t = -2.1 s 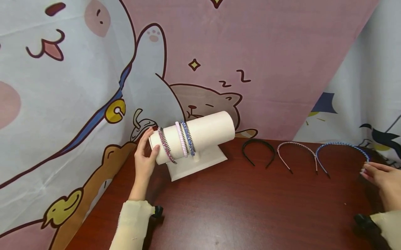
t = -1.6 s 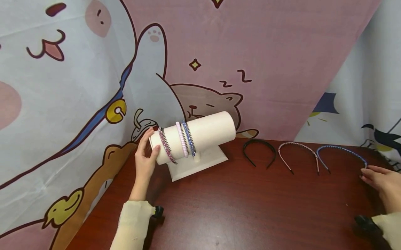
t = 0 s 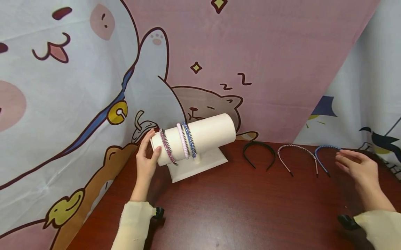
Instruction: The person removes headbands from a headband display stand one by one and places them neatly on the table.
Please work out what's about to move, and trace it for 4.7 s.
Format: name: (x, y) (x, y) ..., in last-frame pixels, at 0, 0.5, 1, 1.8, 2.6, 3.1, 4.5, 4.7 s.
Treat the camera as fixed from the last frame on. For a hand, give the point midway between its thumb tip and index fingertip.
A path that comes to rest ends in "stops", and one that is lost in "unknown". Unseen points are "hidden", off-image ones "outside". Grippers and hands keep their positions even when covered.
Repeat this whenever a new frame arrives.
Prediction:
dark blue beaded headband: (190, 140) (190, 140) (190, 140) (190, 140) (190, 140) (191, 138) (202, 133) (204, 133)
right hand: (343, 155) (318, 150) (287, 152) (240, 158) (208, 160) (198, 160) (209, 155) (211, 154)

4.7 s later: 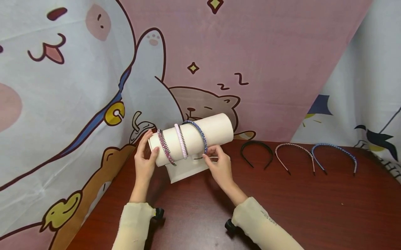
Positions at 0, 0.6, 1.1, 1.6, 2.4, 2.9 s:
dark blue beaded headband: (202, 133) (224, 124) (237, 114) (250, 107) (275, 117) (307, 132)
right hand: (209, 154) (230, 144) (247, 138) (263, 133) (298, 141) (333, 154)

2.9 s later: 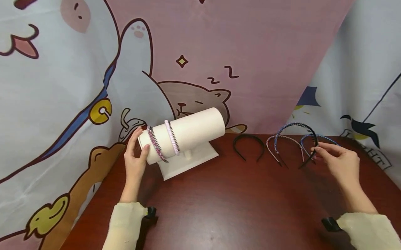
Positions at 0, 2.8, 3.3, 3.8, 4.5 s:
dark blue beaded headband: (296, 124) hidden hidden (349, 166) (349, 166)

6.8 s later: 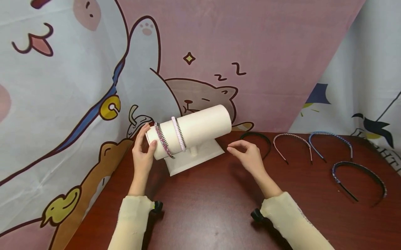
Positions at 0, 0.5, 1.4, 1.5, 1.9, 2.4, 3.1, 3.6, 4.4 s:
pale pink headband: (179, 133) (179, 133) (179, 133) (179, 133) (179, 133) (179, 133) (184, 131) (189, 127) (209, 117)
right hand: (233, 147) (218, 150) (199, 153) (197, 154) (189, 153) (188, 152) (191, 151) (203, 145) (222, 136)

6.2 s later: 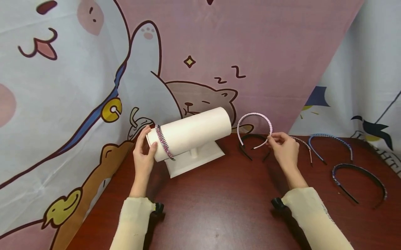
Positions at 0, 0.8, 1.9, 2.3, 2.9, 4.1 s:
pale pink headband: (255, 114) (271, 128) (291, 146) (298, 152) (305, 159) (309, 164)
right hand: (275, 136) (294, 149) (317, 166) (326, 172) (337, 177) (341, 180)

